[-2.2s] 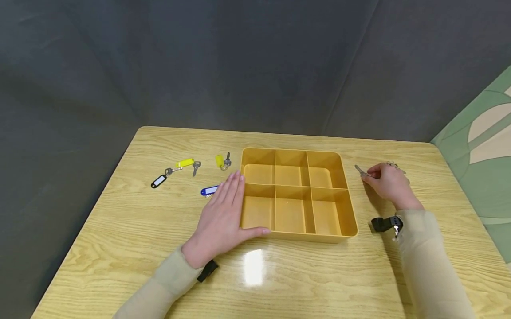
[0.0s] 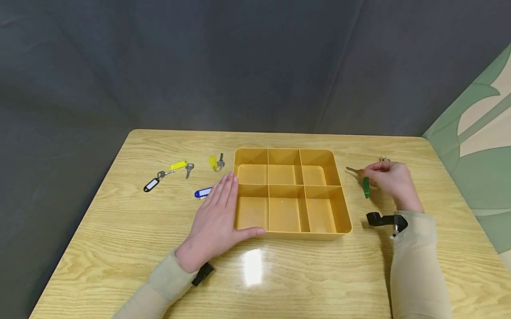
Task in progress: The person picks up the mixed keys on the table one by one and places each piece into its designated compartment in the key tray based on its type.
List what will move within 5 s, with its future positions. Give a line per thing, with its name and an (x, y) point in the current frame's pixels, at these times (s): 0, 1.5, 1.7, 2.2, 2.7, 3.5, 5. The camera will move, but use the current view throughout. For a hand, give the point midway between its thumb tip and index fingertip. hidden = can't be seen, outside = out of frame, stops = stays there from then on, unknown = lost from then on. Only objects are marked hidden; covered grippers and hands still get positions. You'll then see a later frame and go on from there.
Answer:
key with green tag: (363, 178) (360, 171) (361, 169) (366, 163) (371, 159) (374, 155) (382, 149)
right hand: (369, 171) (374, 163) (374, 160) (382, 156) (386, 152) (390, 149) (400, 142)

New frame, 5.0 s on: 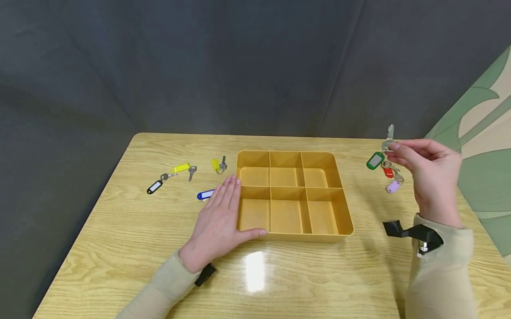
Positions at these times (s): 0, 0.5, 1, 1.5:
key with green tag: (382, 151) (378, 150) (369, 148) (355, 148)
right hand: (400, 143) (394, 142) (385, 140) (370, 140)

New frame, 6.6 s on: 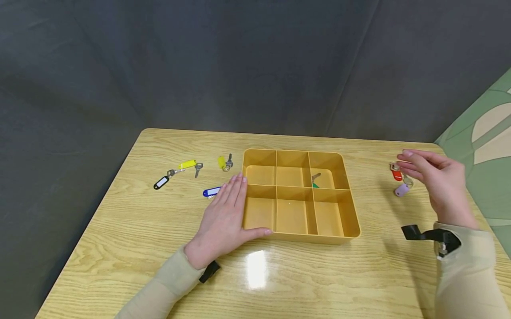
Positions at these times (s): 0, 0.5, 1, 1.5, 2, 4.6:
right hand: (409, 154) (419, 155) (422, 156) (423, 160) (419, 168) unknown

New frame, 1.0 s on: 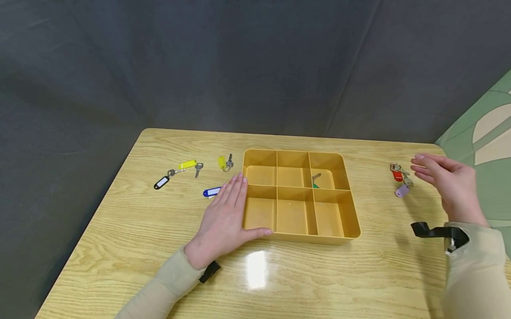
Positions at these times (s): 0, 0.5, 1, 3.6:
right hand: (423, 156) (423, 160) (419, 168) unknown

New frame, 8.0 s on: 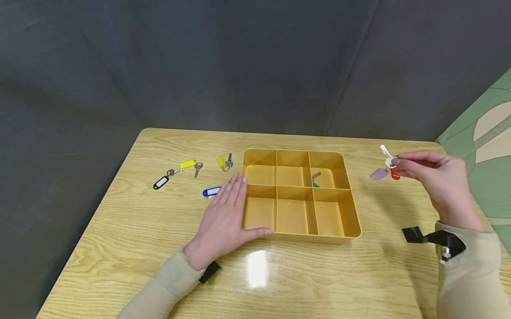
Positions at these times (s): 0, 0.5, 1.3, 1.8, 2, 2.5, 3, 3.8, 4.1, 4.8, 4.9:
key with purple tag: (386, 166) (383, 167) (381, 167) (377, 170) (373, 170) (370, 178) (363, 187) (345, 200) (328, 207) stops
right hand: (400, 160) (398, 160) (396, 161) (395, 163) (393, 165) (387, 171) (377, 178) (357, 190) (357, 186) (371, 175) (373, 174)

